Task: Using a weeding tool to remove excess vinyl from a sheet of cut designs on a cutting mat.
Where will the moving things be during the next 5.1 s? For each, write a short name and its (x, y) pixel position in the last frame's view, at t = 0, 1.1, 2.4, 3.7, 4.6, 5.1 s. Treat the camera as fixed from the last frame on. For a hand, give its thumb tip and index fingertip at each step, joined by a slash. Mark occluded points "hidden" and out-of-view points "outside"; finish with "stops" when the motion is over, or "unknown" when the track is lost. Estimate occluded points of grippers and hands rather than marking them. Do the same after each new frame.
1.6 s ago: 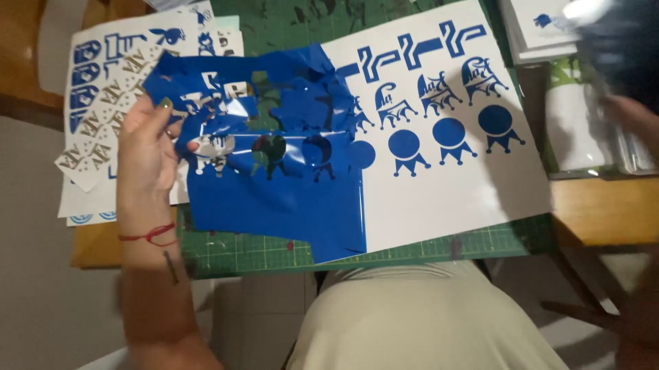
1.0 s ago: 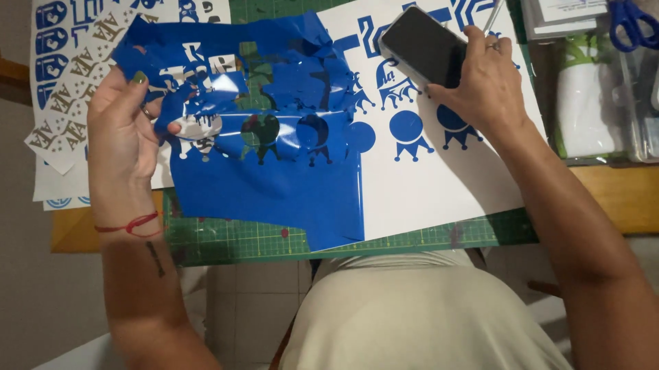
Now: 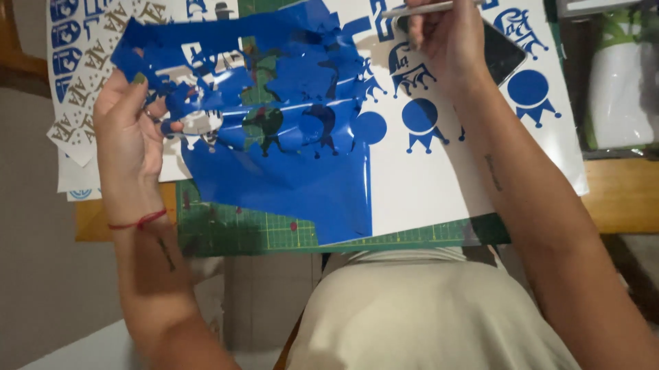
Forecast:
blue excess vinyl sheet: (263, 119) (256, 120) (247, 118) (232, 113) (226, 112) (224, 111)
silver weeding tool: (417, 9) (413, 37) (403, 51) stops
left hand: (146, 78)/(148, 60) (131, 84)/(131, 61) (119, 69)/(119, 45) (91, 50)/(103, 38) (85, 53)/(95, 33) (82, 49)/(93, 30)
right hand: outside/(409, 7) (418, 7)/(406, 41) (396, 24)/(391, 56) stops

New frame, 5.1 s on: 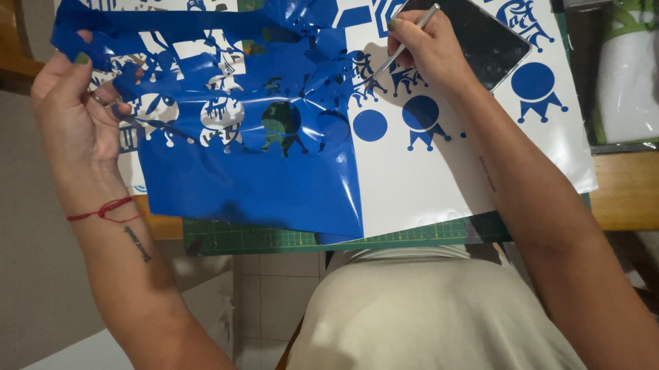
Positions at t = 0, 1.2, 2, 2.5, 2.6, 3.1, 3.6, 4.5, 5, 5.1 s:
blue excess vinyl sheet: (224, 113) (223, 111) (220, 113) (220, 114) (220, 114) (221, 113) (218, 113) (218, 120) (215, 132) (215, 131)
silver weeding tool: (402, 46) (410, 37) (404, 31) (400, 33) (400, 33) (410, 27) (408, 32) (374, 14) (366, 28) (366, 29)
left hand: (84, 56)/(94, 37) (81, 67)/(90, 48) (80, 68)/(87, 50) (82, 67)/(86, 51) (82, 69)/(87, 51) (83, 70)/(92, 56) (78, 70)/(85, 54) (79, 87)/(87, 66) (65, 102)/(76, 79) (66, 108)/(71, 82)
right hand: (395, 23)/(390, 54) (417, 3)/(410, 40) (400, 9)/(390, 32) (399, 12)/(387, 35) (399, 12)/(387, 36) outside/(403, 25) (404, 7)/(397, 36) (369, 5)/(359, 9) (364, 20)/(348, 24) (364, 21)/(347, 23)

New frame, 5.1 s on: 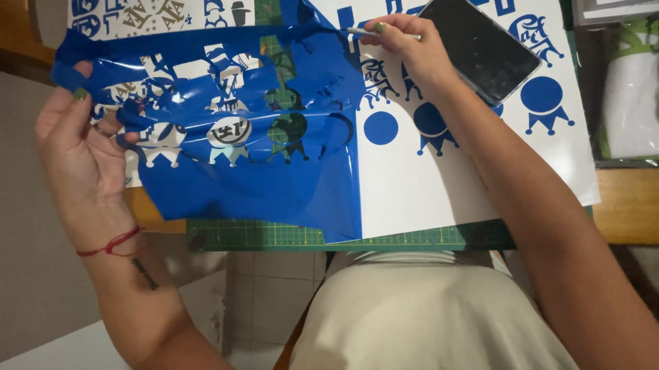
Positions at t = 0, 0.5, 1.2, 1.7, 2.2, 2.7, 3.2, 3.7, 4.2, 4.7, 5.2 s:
silver weeding tool: (383, 34) (382, 32) (383, 37) (397, 37) (407, 37) (407, 40) (401, 44) (395, 48) (392, 50) (412, 35) (403, 47)
left hand: (85, 92)/(90, 67) (86, 99)/(92, 74) (85, 94)/(92, 73) (91, 99)/(96, 82) (89, 97)/(93, 76) (89, 99)/(92, 80) (92, 102)/(93, 81) (92, 104)/(95, 83) (91, 104)/(94, 84) (88, 101)/(95, 82) (91, 105)/(92, 88)
right hand: (382, 26)/(364, 28) (382, 28)/(363, 26) (384, 30)/(366, 32) (394, 20)/(381, 34) (413, 14)/(404, 38) (415, 15)/(405, 42) (402, 18)/(396, 45) (394, 23)/(384, 50) (390, 28)/(380, 50) outside/(412, 37) (408, 15)/(395, 50)

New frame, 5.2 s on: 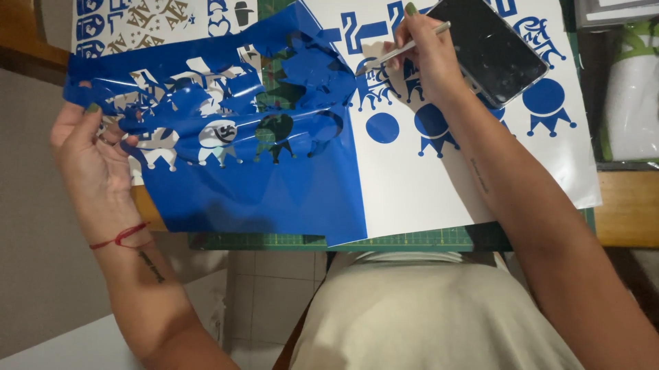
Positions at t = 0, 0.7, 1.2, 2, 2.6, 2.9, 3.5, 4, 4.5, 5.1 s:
blue excess vinyl sheet: (224, 128) (225, 128) (223, 128) (211, 130) (207, 131) (207, 132) (206, 132) (204, 131) (196, 132) (180, 129)
silver weeding tool: (406, 47) (414, 43) (412, 50) (413, 50) (398, 54) (392, 47) (382, 77) stops
left hand: (94, 104)/(95, 86) (96, 104)/(96, 83) (92, 102)/(92, 84) (77, 106)/(80, 94) (67, 106)/(75, 90) (70, 106)/(77, 92) (71, 109)/(74, 90) (65, 105)/(70, 90) (53, 100)/(59, 91) (16, 92)/(24, 73)
right hand: (411, 15)/(397, 50) (423, 8)/(409, 45) (421, 13)/(411, 50) (422, 12)/(412, 52) (411, 20)/(401, 55) (412, 19)/(390, 44) (369, 55)/(370, 82) stops

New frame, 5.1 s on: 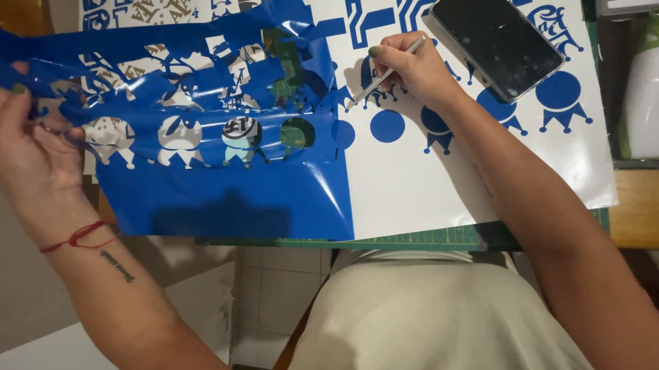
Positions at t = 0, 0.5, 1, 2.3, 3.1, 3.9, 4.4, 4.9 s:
silver weeding tool: (387, 73) (392, 66) (380, 55) (383, 60) (384, 62) stops
left hand: (23, 90)/(32, 71) (10, 85)/(15, 61) (28, 93)/(31, 72) (38, 94)/(50, 79) (44, 92)/(50, 69) (42, 86)/(53, 67) (26, 87)/(31, 61) (30, 80)/(33, 55)
right hand: (376, 48)/(376, 75) (379, 41)/(380, 71) (382, 38)/(371, 56) (382, 40)/(377, 60) (383, 36)/(376, 61) (388, 31)/(377, 55) (382, 36)/(372, 60) (390, 32)/(382, 62)

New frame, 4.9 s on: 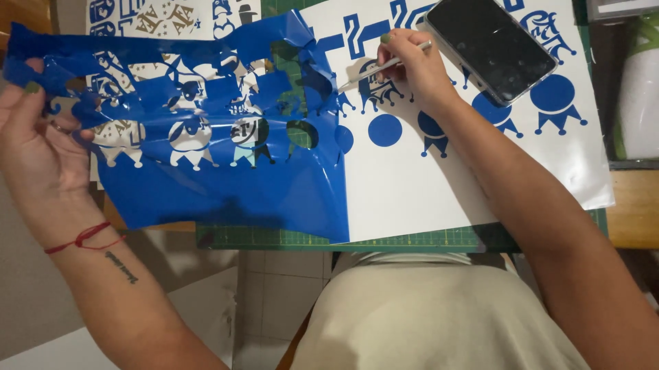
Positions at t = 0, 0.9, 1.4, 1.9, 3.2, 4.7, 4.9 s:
blue excess vinyl sheet: (191, 126) (191, 127) (210, 133) (205, 135) (195, 131) stops
left hand: (37, 88)/(40, 65) (35, 88)/(47, 74) (24, 72)/(49, 65) (8, 70)/(38, 65) (44, 86)/(56, 78) (32, 86)/(48, 87) (36, 88)/(51, 81)
right hand: (386, 37)/(379, 67) (379, 39)/(370, 67) (372, 43)/(369, 73) (376, 41)/(372, 70) stops

